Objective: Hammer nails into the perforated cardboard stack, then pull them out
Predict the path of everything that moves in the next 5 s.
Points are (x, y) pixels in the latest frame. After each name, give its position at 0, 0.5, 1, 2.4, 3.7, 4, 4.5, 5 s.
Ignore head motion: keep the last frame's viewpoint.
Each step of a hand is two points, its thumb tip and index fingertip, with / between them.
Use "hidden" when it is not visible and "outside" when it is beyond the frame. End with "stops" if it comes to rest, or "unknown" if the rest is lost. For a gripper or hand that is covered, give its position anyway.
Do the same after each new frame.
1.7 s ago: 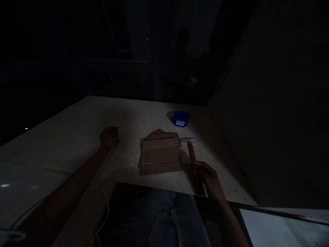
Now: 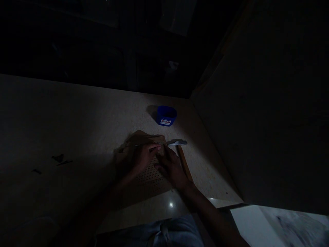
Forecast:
wooden-handled hammer: (185, 165) (185, 165) (185, 165) (185, 165) (185, 165) (185, 165) (186, 168) (190, 175)
right hand: (156, 167)/(156, 156) (158, 168)/(157, 157) (160, 168)/(157, 156) (159, 169)/(156, 159) (159, 169)/(157, 159) (166, 168)/(164, 155) (184, 164)/(182, 164) (188, 169)/(180, 165)

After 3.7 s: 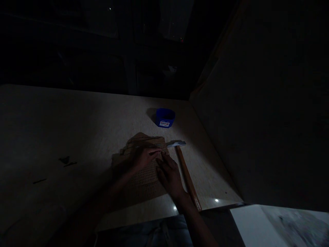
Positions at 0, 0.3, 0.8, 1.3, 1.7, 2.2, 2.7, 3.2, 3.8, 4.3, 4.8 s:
wooden-handled hammer: (185, 170) (185, 170) (184, 168) (186, 174) (178, 169) (175, 172) (177, 172) (183, 161) stops
small dark nail: (40, 181) (40, 181) (40, 181) (40, 181) (40, 181) (40, 181) (40, 181) (40, 181) (40, 181) (28, 185) (16, 190)
left hand: (159, 152)/(162, 150) (159, 152)/(162, 151) (159, 152)/(159, 145) (159, 152)/(158, 148) (159, 153)/(158, 149) (158, 153)/(158, 149) (159, 153)/(159, 149) (158, 153)/(159, 148) (153, 152)/(155, 141) (69, 169)/(68, 160) (35, 186)/(39, 186)
right hand: (158, 169)/(156, 159) (165, 168)/(163, 155) (183, 164)/(181, 164) (184, 168)/(178, 164) (177, 172)/(172, 163) (174, 174)/(169, 166) (175, 169)/(170, 163) (180, 150)/(176, 148) (180, 147)/(179, 146) (179, 151)/(179, 148) (179, 153)/(180, 150)

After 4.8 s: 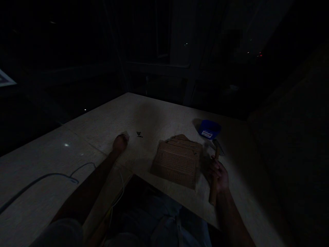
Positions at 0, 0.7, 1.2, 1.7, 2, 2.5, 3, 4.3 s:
wooden-handled hammer: (215, 169) (217, 170) (215, 171) (216, 171) (215, 171) (216, 171) (210, 172) (209, 173)
small dark nail: (125, 136) (187, 142) (192, 148) (193, 148) (193, 149) (196, 152) stops
left hand: (128, 139)/(128, 140) (188, 141)/(184, 146) (191, 150)/(188, 145) (195, 148)/(190, 149) (192, 150)/(193, 151) stops
right hand: (214, 162)/(217, 160) (217, 160)/(216, 158) (214, 160)/(212, 157) (213, 161)/(212, 158) (213, 161)/(212, 158) (214, 161)/(212, 158) (205, 160)/(207, 159) (202, 162)/(204, 160)

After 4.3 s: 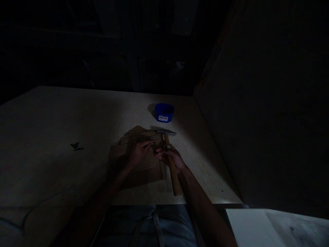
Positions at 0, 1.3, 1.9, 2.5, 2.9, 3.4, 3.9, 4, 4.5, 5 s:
wooden-handled hammer: (171, 159) (171, 158) (170, 157) (165, 160) (165, 161) (166, 161) (166, 160) (165, 161) (174, 162) (178, 162)
right hand: (162, 151)/(165, 147) (162, 152)/(165, 147) (162, 149)/(165, 147) (160, 163)/(158, 155) (160, 164)/(158, 156) (161, 161)/(158, 154) (161, 162)/(159, 154) (162, 162)/(159, 154) (166, 151)/(167, 149) (173, 150)/(171, 146)

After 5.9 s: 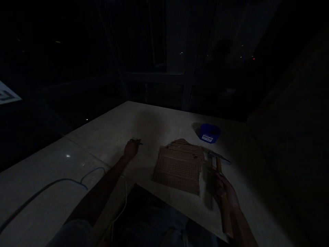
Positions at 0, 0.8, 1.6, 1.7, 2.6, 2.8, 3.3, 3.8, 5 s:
wooden-handled hammer: (222, 187) (222, 188) (221, 189) (221, 189) (217, 187) (217, 186) (217, 182) (206, 177) (222, 189)
small dark nail: hidden (142, 137) (192, 154) (191, 154) (194, 157) (194, 158) (193, 157) stops
left hand: (139, 144)/(141, 143) (141, 139)/(144, 137) (191, 156)/(192, 155) (191, 155)/(192, 155) (192, 157)/(193, 157) (192, 158)/(194, 157) (192, 159)/(194, 153) (192, 160)/(195, 154) (189, 158)/(193, 150)
right hand: (216, 174)/(213, 170) (216, 174)/(214, 170) (216, 172)/(213, 168) (216, 172)/(213, 168) (210, 171)/(208, 168) (210, 171)/(208, 168) (209, 173)/(208, 168) (200, 170)/(197, 164) (217, 172)/(212, 170)

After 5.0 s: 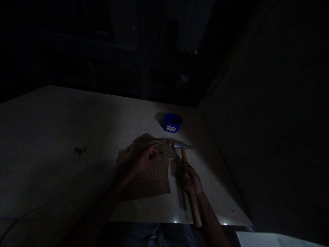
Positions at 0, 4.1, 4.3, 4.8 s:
right hand: (184, 163)/(179, 162) (183, 165)/(178, 163) (183, 166)/(178, 163) (177, 171)/(174, 166)

